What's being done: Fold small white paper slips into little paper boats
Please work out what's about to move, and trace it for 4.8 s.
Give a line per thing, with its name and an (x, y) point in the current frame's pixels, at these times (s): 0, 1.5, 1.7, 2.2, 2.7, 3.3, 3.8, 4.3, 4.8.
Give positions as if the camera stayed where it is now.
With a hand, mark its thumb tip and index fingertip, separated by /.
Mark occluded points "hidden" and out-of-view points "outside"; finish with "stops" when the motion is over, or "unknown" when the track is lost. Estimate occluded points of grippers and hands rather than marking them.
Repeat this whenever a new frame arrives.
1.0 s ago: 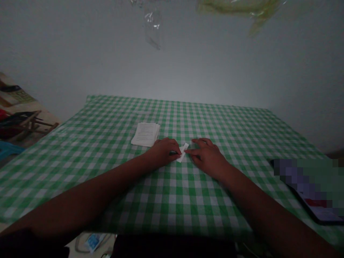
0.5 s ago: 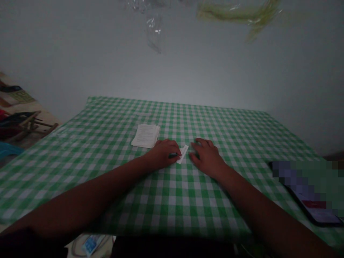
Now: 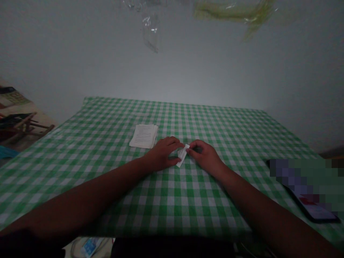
left hand: (179, 160)/(185, 148) (180, 165)/(184, 161) (180, 163)/(183, 161) (180, 160)/(181, 161) (180, 159)/(181, 160) (178, 154)/(176, 154) (177, 153)/(176, 154) stops
right hand: (188, 149)/(189, 149) (188, 162)/(187, 165) (187, 161)/(187, 164) (186, 158)/(187, 162) (186, 158)/(187, 161) (188, 159)/(181, 154) (190, 163)/(183, 154) (188, 164)/(180, 154) (184, 167)/(180, 153)

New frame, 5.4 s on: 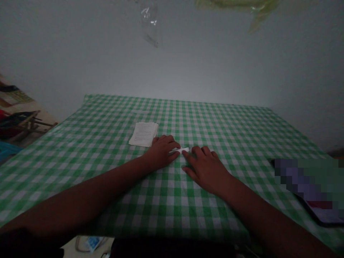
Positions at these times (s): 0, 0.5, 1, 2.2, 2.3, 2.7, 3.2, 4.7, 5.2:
left hand: (179, 154)/(180, 150) (178, 154)/(179, 152) (180, 156)/(180, 152) (180, 157)/(182, 151) (180, 157)/(182, 151) (179, 157)/(181, 151) (178, 158)/(183, 152) (177, 160)/(185, 149) (177, 161)/(181, 151)
right hand: (185, 168)/(183, 153) (183, 172)/(180, 156) (183, 173)/(182, 155) (184, 162)/(187, 147) (185, 163)/(186, 147) (186, 168)/(185, 150) (188, 156)/(190, 143) (183, 156)/(185, 143) (188, 156)/(186, 148)

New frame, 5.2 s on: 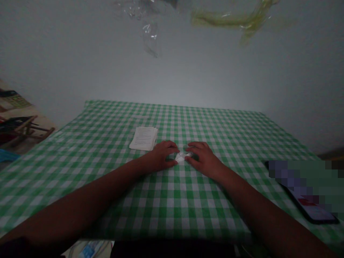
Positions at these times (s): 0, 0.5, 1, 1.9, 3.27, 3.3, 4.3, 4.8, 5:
small folded white paper slip: (181, 157) (182, 157) (181, 156) (182, 156) (184, 150) stops
left hand: (176, 163)/(180, 154) (176, 163)/(180, 155) (175, 161)/(176, 158) (175, 156)/(176, 157) (175, 150)/(174, 152) stops
right hand: (187, 158)/(185, 151) (187, 158)/(188, 157) (189, 157)/(189, 158) (190, 159)/(188, 158) (187, 157)/(190, 155) (187, 157)/(190, 155) (190, 153)/(193, 155) stops

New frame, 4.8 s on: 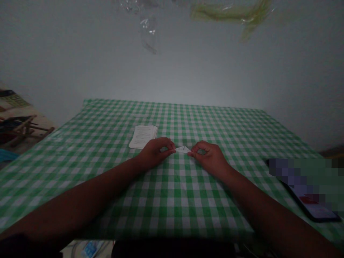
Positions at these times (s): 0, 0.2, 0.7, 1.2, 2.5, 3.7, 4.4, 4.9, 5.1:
right hand: (189, 152)/(192, 155) (189, 153)/(193, 156) (188, 156)/(190, 157) (189, 158)/(187, 159) (188, 157)/(186, 158) (191, 154)/(191, 155) (189, 153)/(189, 154) (190, 151)/(188, 150) (190, 153)/(188, 151)

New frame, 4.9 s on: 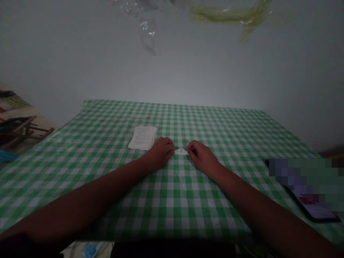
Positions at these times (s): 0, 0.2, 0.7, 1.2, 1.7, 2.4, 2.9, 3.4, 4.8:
left hand: (174, 151)/(174, 154) (174, 151)/(174, 154) (173, 151)/(177, 152) (173, 152)/(175, 152) (173, 153)/(177, 152) (172, 162)/(183, 157) stops

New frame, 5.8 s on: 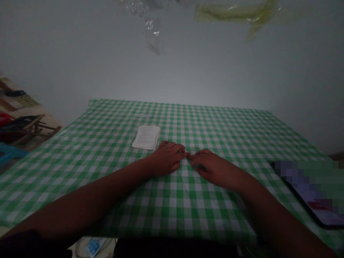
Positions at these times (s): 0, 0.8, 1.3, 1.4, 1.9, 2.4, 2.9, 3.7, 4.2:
left hand: (179, 163)/(190, 156) (175, 157)/(185, 153) (174, 153)/(174, 153) (174, 153)/(174, 153) (174, 152)/(175, 153) (176, 149)/(176, 152) (181, 153)/(181, 149) (178, 152)/(181, 153) (176, 150)/(176, 148)
right hand: (198, 168)/(192, 171) (197, 164)/(190, 157) (194, 165)/(189, 156) (192, 164)/(189, 157) (190, 158)/(190, 160) (190, 158)/(190, 159) (191, 158)/(190, 160) (189, 158)/(191, 158) (194, 150)/(192, 153)

